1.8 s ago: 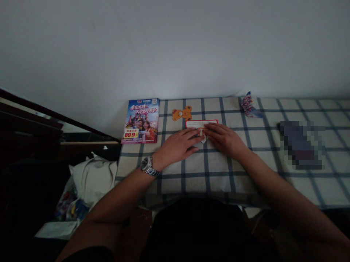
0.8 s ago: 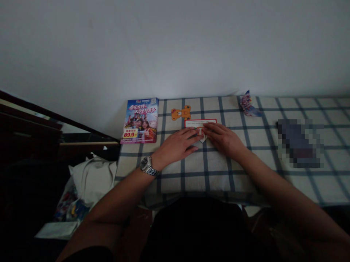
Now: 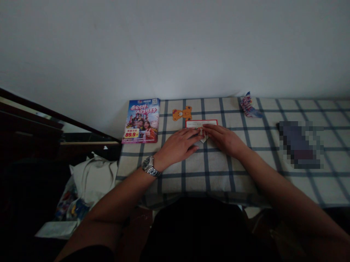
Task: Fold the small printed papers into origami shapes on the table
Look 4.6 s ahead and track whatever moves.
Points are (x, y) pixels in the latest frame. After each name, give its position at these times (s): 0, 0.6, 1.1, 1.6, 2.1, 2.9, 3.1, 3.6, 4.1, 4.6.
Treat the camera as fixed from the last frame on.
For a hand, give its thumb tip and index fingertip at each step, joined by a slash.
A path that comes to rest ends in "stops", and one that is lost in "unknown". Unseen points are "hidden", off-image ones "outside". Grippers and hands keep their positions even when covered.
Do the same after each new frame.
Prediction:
left hand: (198, 147)/(204, 137) (199, 152)/(204, 138) (196, 156)/(205, 143) (198, 152)/(205, 142) (196, 151)/(204, 142) (195, 148)/(202, 141) (194, 146)/(202, 140) (192, 145)/(199, 139) (186, 139)/(193, 131) (183, 135)/(189, 128)
right hand: (210, 137)/(201, 130) (208, 141)/(200, 134) (208, 140)/(199, 134) (208, 140)/(200, 135) (207, 140)/(200, 134) (203, 141)/(199, 135) stops

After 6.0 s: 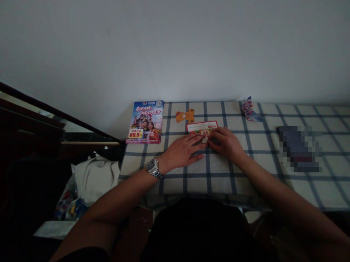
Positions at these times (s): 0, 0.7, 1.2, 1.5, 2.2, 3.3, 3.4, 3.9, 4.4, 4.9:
partly folded printed flyer with red border: (203, 130) (204, 130) (204, 130) (203, 131) (202, 125) (206, 139) stops
left hand: (203, 158)/(207, 145) (204, 157)/(208, 145) (203, 157)/(208, 146) (203, 157)/(208, 145) (207, 147)/(211, 138) (207, 148)/(210, 137) (207, 148)/(210, 137) stops
right hand: (209, 141)/(209, 141) (217, 128)/(218, 131) (218, 127)/(220, 130) (219, 126)/(220, 129) (215, 130)/(213, 130) (212, 131)/(207, 129) (212, 131)/(208, 129) (209, 135)/(207, 129) (210, 136)/(206, 130) (212, 131)/(209, 128)

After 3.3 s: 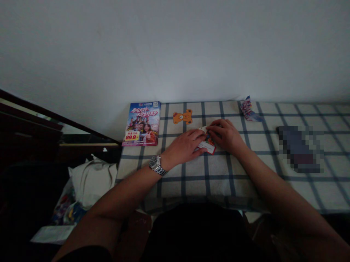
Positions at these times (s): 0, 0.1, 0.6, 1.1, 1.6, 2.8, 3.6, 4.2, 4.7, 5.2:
left hand: (206, 150)/(209, 139) (206, 150)/(208, 138) (205, 148)/(207, 136) (205, 148)/(207, 137) (205, 148)/(207, 135) (205, 148)/(209, 136) (205, 148)/(209, 135) (197, 140)/(208, 135) (202, 143)/(208, 136) (202, 145)/(208, 136)
right hand: (211, 132)/(205, 130) (210, 132)/(206, 130) (208, 136)/(205, 130) (209, 137)/(205, 131) (211, 132)/(208, 129) (208, 127)/(208, 127) (213, 142)/(210, 135) (216, 147)/(210, 136) (213, 142)/(209, 134) (210, 138)/(208, 131)

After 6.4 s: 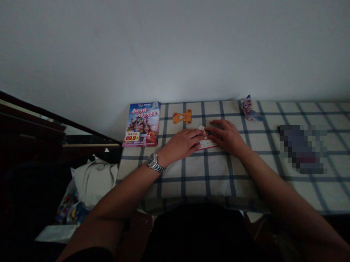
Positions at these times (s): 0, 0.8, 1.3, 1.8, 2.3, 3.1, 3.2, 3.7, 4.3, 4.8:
left hand: (200, 146)/(207, 139) (199, 144)/(205, 138) (201, 148)/(205, 137) (200, 149)/(203, 136) (201, 149)/(204, 137) (199, 149)/(202, 140) (198, 147)/(201, 141) (194, 149)/(197, 144) (192, 142)/(196, 139) (197, 139)/(197, 136)
right hand: (210, 136)/(206, 130) (210, 139)/(204, 135) (209, 140)/(204, 136) (208, 142)/(204, 137) (208, 147)/(205, 137) (210, 143)/(207, 141) (210, 144)/(207, 142) (212, 145)/(209, 144) (212, 142)/(209, 142) (209, 140)/(207, 138)

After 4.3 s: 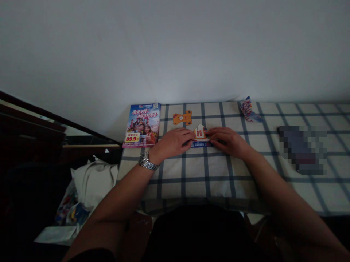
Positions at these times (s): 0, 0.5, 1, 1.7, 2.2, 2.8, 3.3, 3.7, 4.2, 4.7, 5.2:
left hand: (192, 143)/(196, 140) (197, 140)/(197, 136) (197, 139)/(200, 135) (197, 141)/(200, 138) (197, 143)/(201, 139) (200, 146)/(203, 140) (201, 146)/(202, 138) (200, 144)/(200, 141) stops
right hand: (212, 143)/(209, 143) (209, 140)/(207, 138) (208, 140)/(203, 138) (207, 142)/(202, 140) (207, 142)/(201, 138) (208, 140)/(202, 137) (209, 140)/(203, 135) (208, 142)/(202, 138) stops

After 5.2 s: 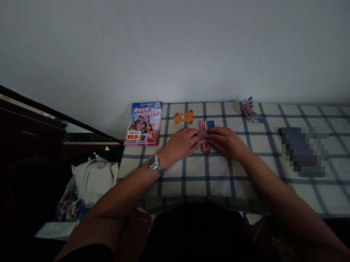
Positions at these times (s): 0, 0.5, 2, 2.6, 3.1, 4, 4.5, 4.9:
right hand: (209, 143)/(204, 139) (209, 143)/(205, 138) (209, 135)/(207, 136) (210, 134)/(207, 135) (208, 123)/(207, 125) (210, 129)/(209, 129) (210, 133)/(209, 134) (209, 140)/(208, 136)

